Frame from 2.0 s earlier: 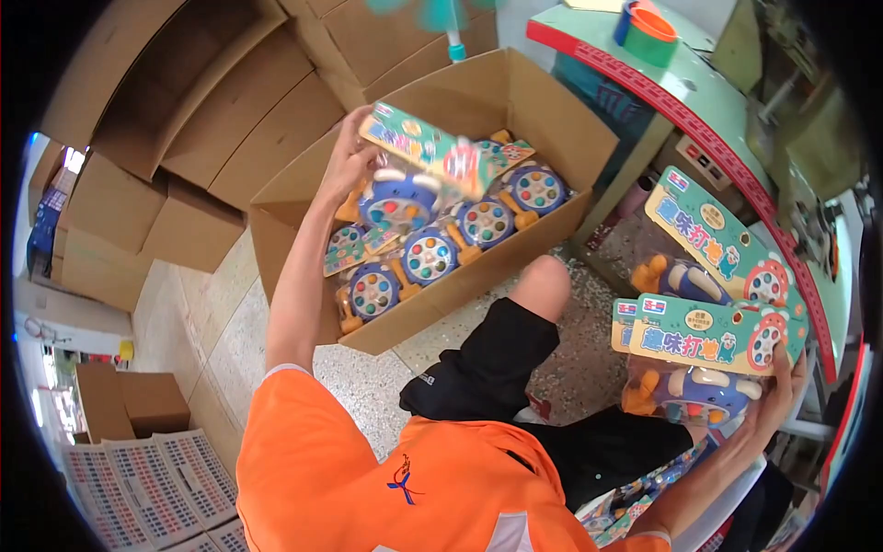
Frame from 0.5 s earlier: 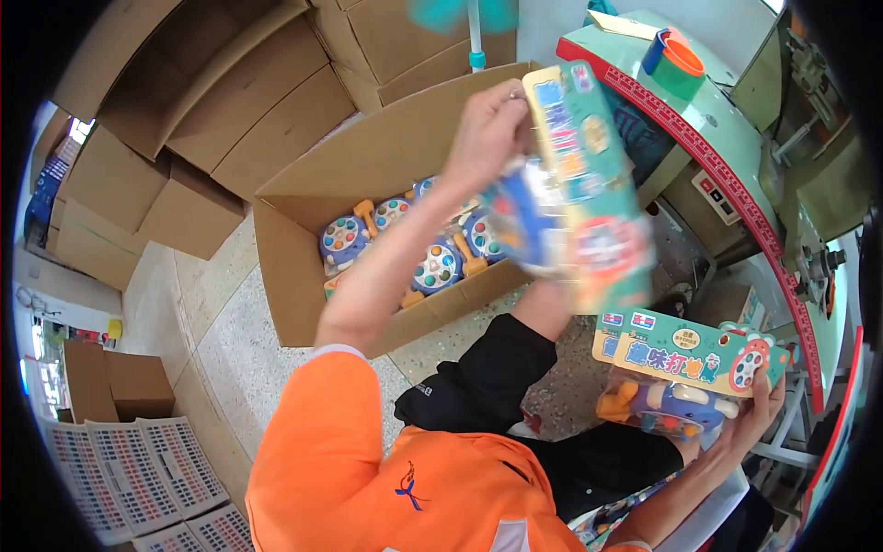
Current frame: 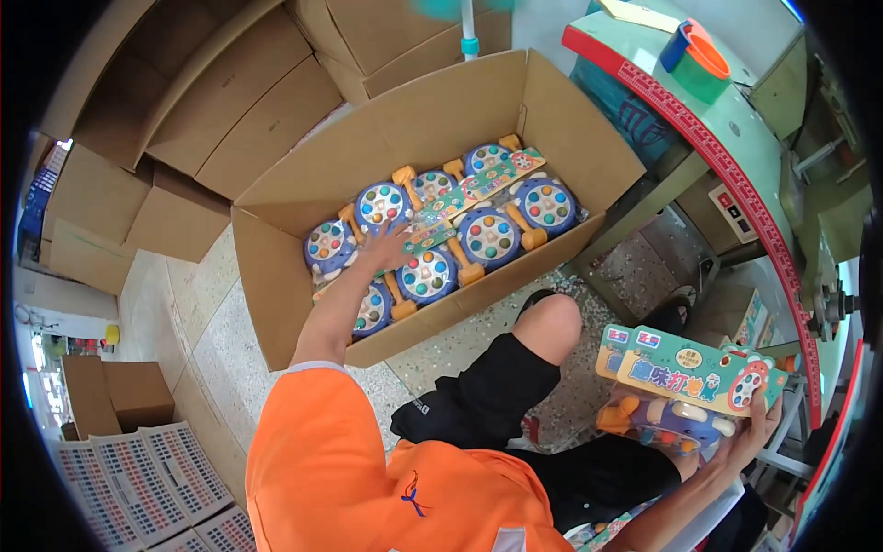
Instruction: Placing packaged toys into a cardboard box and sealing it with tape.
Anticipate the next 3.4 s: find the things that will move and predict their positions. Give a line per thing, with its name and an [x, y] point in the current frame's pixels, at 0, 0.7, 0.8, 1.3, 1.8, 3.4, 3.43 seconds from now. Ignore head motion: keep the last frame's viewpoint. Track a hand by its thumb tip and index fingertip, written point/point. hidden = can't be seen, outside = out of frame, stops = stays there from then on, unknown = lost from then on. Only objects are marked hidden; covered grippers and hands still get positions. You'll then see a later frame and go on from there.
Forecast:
bagged blue whack-a-mole toy: [617, 359] [677, 265] [638, 245] [434, 181] [444, 184] stops
bagged blue whack-a-mole toy: [682, 397] [687, 351] [691, 361] [686, 382] [691, 293] [503, 162] [503, 162]
left hand: [415, 255]/[413, 233] [628, 253]/[640, 247] [599, 168]/[615, 181] [461, 210]/[465, 182] [505, 225]/[510, 225] [449, 223]/[433, 198] [451, 224]/[438, 201]
right hand: [761, 390]/[772, 370] [768, 372]/[780, 352] [766, 383]/[778, 364] [749, 390]/[758, 378] [750, 295]/[767, 275] [663, 394]/[662, 392] [672, 404]/[671, 401]

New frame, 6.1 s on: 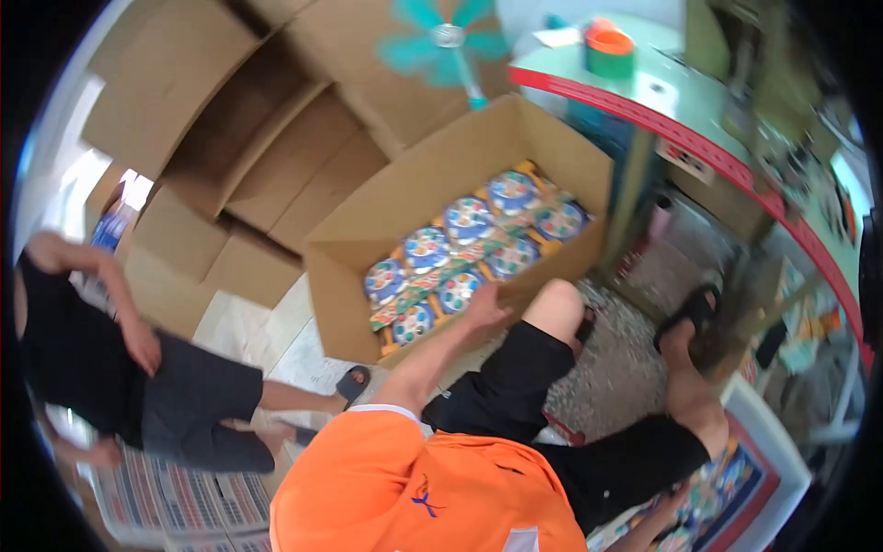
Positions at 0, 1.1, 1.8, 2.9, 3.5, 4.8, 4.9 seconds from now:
bunch of bagged blue toys: hidden outside [661, 550] [663, 547] [606, 542] [690, 453] [700, 445]
left hand: [511, 311]/[504, 284] [482, 289]/[478, 268] [478, 285]/[473, 268] [482, 289]/[476, 271] [479, 284]/[474, 268] [767, 374]/[807, 338] [777, 306]/[808, 260]
right hand: [688, 482]/[687, 475] outside outside/[645, 544] outside outside [763, 476]/[775, 453] [777, 452]/[791, 432]

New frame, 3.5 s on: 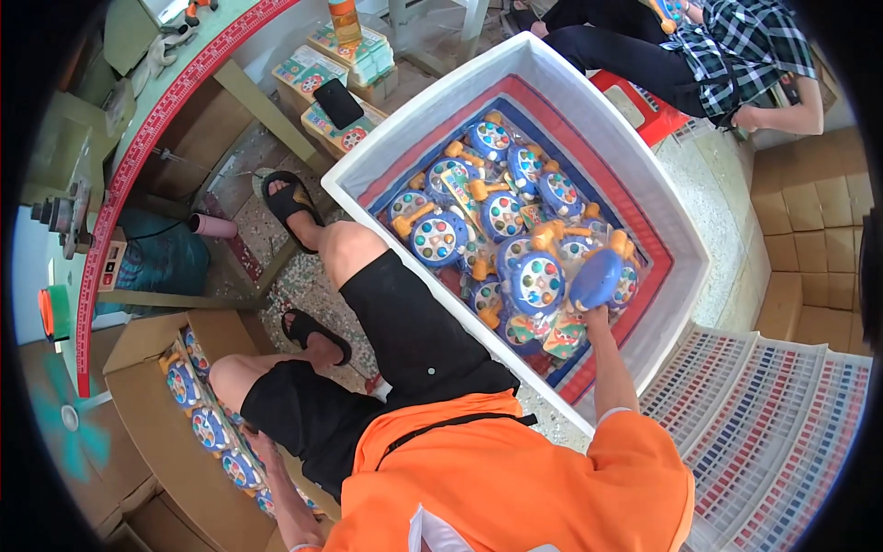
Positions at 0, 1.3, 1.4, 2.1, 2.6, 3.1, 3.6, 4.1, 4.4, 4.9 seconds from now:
bunch of bagged blue toys: [559, 283] [260, 440] [232, 455] [225, 409] [277, 377] [289, 372] [260, 389] [234, 393] [236, 383] [245, 362]
left hand: [259, 418]/[248, 415] [142, 375]/[94, 314] [90, 387]/[53, 334] [152, 378]/[138, 322] [221, 333]/[214, 296] [224, 326]/[223, 299] [218, 338]/[198, 299] [129, 378]/[138, 349] [144, 385]/[149, 352] [145, 375]/[156, 354]
right hand: [580, 299]/[579, 293] [298, 318]/[250, 307] [231, 325]/[188, 314] [194, 301]/[165, 277] [229, 306]/[203, 268] [239, 337]/[214, 304] [204, 316]/[184, 282] [248, 285]/[205, 250] [255, 262]/[221, 233] [249, 230]/[256, 165]

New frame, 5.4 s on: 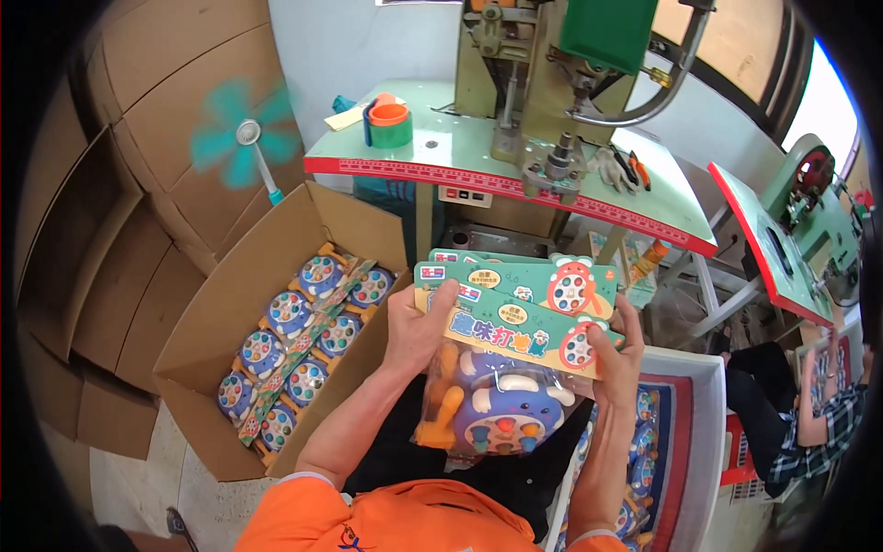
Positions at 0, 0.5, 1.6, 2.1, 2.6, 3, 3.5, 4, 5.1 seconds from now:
bunch of bagged blue toys: [508, 362] [457, 372] [421, 366] [481, 336] [554, 285] [560, 271] [563, 266] [560, 269] [566, 246]
left hand: [453, 281]/[464, 284] [398, 310]/[409, 308] [330, 322]/[344, 313] [394, 250]/[409, 241] [497, 151]/[511, 154] [506, 131]/[519, 137] [508, 125]/[521, 131] [498, 135]/[510, 141] [504, 112]/[482, 137]
right hand: [588, 327]/[612, 292] [547, 330]/[560, 301] [500, 349]/[506, 338] [557, 305]/[567, 263] [637, 241]/[642, 210] [641, 216]/[643, 191] [643, 203]/[641, 182] [637, 221]/[636, 205] [645, 183]/[639, 175]

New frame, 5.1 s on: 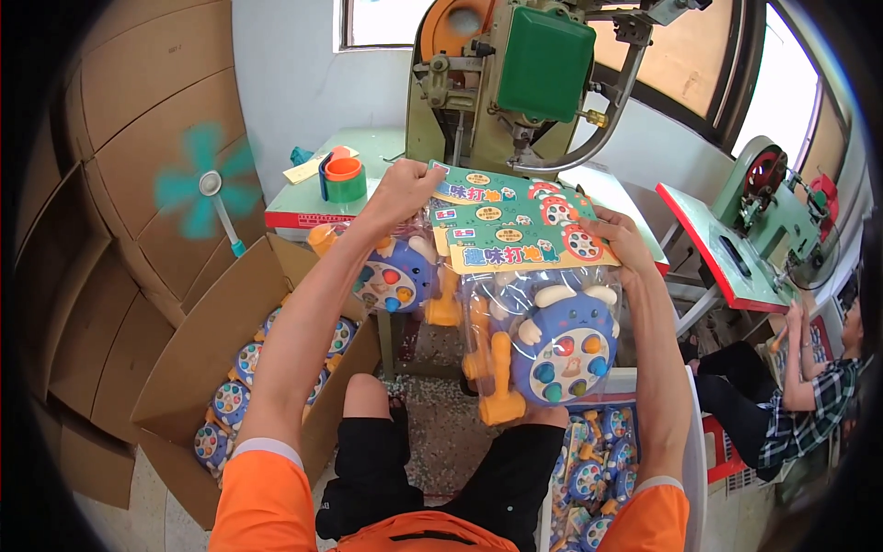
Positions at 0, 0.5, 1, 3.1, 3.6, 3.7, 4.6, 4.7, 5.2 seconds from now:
bunch of bagged blue toys: [510, 290] [508, 288] [500, 298] [494, 292] [490, 322] [489, 320] [482, 306] [482, 296] [476, 279]
left hand: [443, 168]/[424, 193] [442, 168]/[425, 196] [417, 196]/[414, 218] [438, 182]/[443, 199] [431, 214]/[435, 218] [420, 211]/[425, 203] [437, 227]/[455, 214] [438, 215]/[455, 201] [433, 207]/[451, 193]
right hand: [583, 220]/[578, 212] [582, 218]/[576, 209] [584, 259]/[587, 241] [570, 211]/[566, 206] [581, 251]/[597, 229] [589, 252]/[604, 232] [586, 222]/[584, 210] [587, 229]/[586, 212] [579, 208]/[581, 194]

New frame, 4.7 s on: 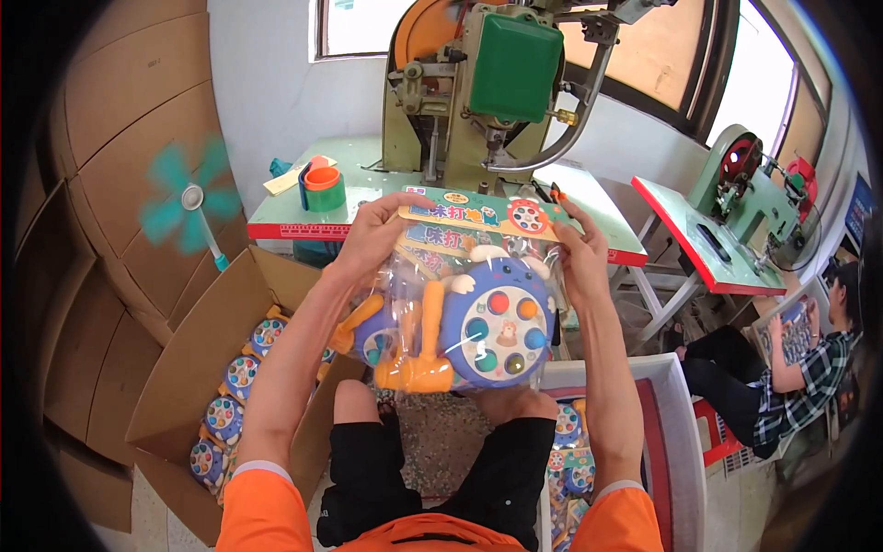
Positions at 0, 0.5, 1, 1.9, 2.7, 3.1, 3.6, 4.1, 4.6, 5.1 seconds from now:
bunch of bagged blue toys: [462, 297] [456, 281] [453, 281] [459, 451] [460, 446] [442, 471] [422, 469] [427, 467] [457, 443] [453, 426]
bagged blue whack-a-mole toy: hidden hidden hidden hidden hidden [325, 408] [237, 481] [239, 479] [233, 475] [233, 475]
bagged blue whack-a-mole toy: hidden hidden hidden hidden hidden hidden hidden hidden [339, 451] [258, 438]
left hand: [416, 221]/[432, 207] [411, 214]/[427, 199] [416, 208]/[431, 196] [413, 404]/[409, 364] [367, 441]/[382, 431] [288, 401]/[300, 399] [205, 484]/[201, 477] [239, 485]/[222, 472] [309, 445]/[309, 429] [235, 447]/[222, 441]
right hand: [560, 226]/[559, 210] [551, 207]/[553, 193] [551, 207]/[550, 195] [525, 357]/[502, 358] [494, 382]/[478, 387] [479, 412]/[462, 413] [462, 411]/[448, 411] [467, 412]/[453, 409] [479, 413]/[461, 413] [473, 405]/[454, 406]

